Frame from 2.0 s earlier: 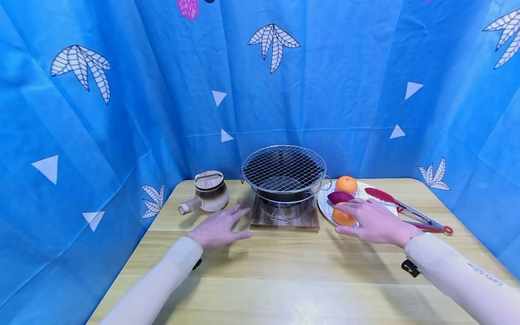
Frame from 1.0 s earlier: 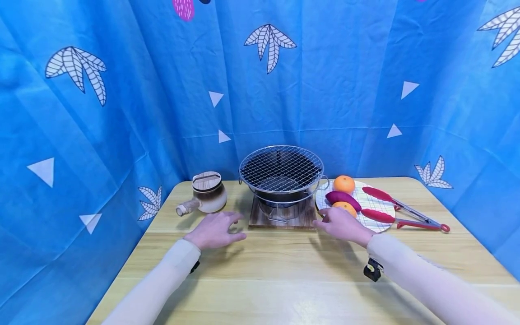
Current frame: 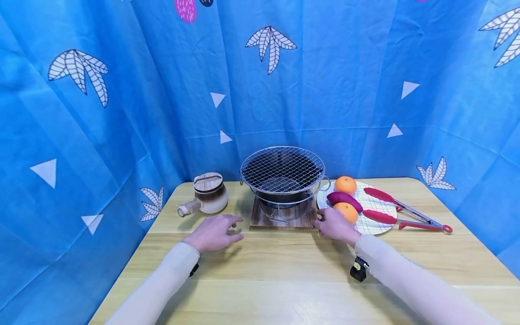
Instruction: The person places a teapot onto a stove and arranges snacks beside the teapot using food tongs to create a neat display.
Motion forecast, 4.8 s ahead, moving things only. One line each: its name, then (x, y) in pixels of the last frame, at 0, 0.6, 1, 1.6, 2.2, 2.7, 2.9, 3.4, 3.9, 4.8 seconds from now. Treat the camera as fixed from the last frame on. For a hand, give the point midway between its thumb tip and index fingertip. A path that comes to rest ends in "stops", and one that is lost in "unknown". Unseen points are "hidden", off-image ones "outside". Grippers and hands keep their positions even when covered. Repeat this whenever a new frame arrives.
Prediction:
left hand: (239, 229) (230, 219) (222, 213) (206, 199) (191, 193) (188, 197) (189, 198) (194, 204) stops

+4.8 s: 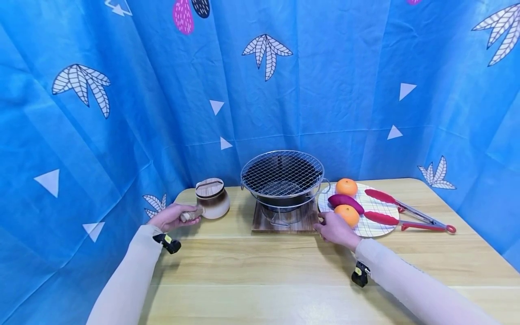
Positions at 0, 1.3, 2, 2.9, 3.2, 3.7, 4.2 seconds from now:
ceramic teapot with side handle: (212, 200) (212, 199) (209, 190) (210, 169) (213, 162) (222, 152) (235, 146)
left hand: (194, 210) (194, 208) (191, 200) (190, 179) (193, 172) (201, 161) (213, 154)

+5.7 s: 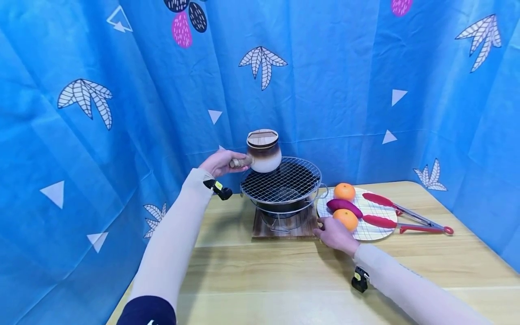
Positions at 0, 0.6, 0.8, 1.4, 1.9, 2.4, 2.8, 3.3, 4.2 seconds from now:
left hand: (243, 157) (248, 159) (248, 158) (247, 157) (246, 156) (231, 159) (223, 169) (220, 185) (229, 209)

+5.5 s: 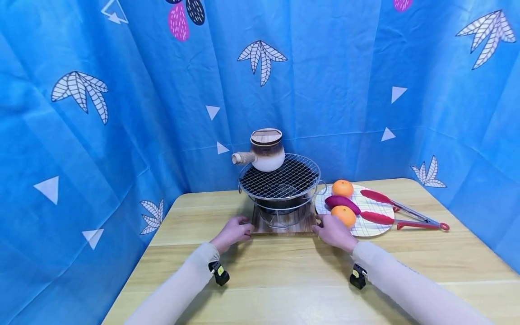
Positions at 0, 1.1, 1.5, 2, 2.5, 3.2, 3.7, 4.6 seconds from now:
right hand: (311, 223) (316, 224) (335, 221) (359, 215) (379, 213) (393, 219) (397, 222) (402, 224)

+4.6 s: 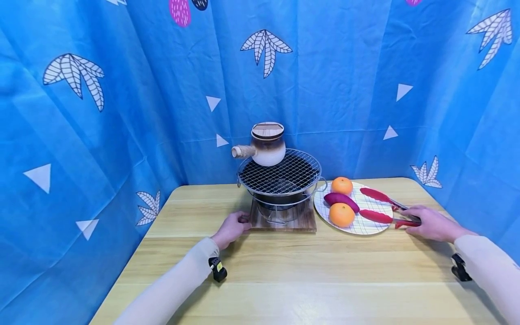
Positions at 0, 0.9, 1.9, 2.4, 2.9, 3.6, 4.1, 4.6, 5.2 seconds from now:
red-tipped metal tongs: (400, 213) (400, 212) (399, 207) (391, 207) (388, 207) (385, 209) stops
right hand: (401, 223) (406, 220) (405, 211) (398, 210) (396, 210) (392, 212) stops

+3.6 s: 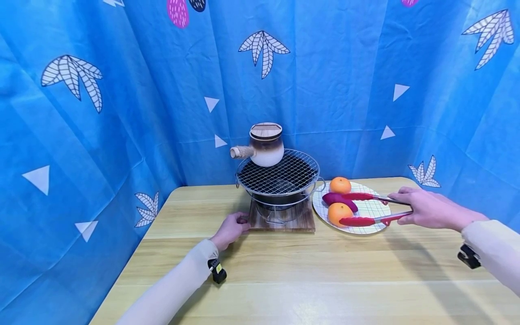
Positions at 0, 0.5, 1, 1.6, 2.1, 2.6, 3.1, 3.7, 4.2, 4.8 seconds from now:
red-tipped metal tongs: (383, 209) (380, 209) (379, 210) (380, 208) (384, 199) (387, 185) (386, 170) (380, 158) (364, 151) (346, 149)
orange mandarin: (340, 215) (340, 215) (340, 215) (341, 212) (342, 203) (343, 189) (343, 174) (336, 162) (322, 157) (308, 156)
right hand: (389, 212) (386, 212) (384, 213) (387, 211) (392, 203) (397, 188) (398, 173) (391, 159) (374, 153) (355, 150)

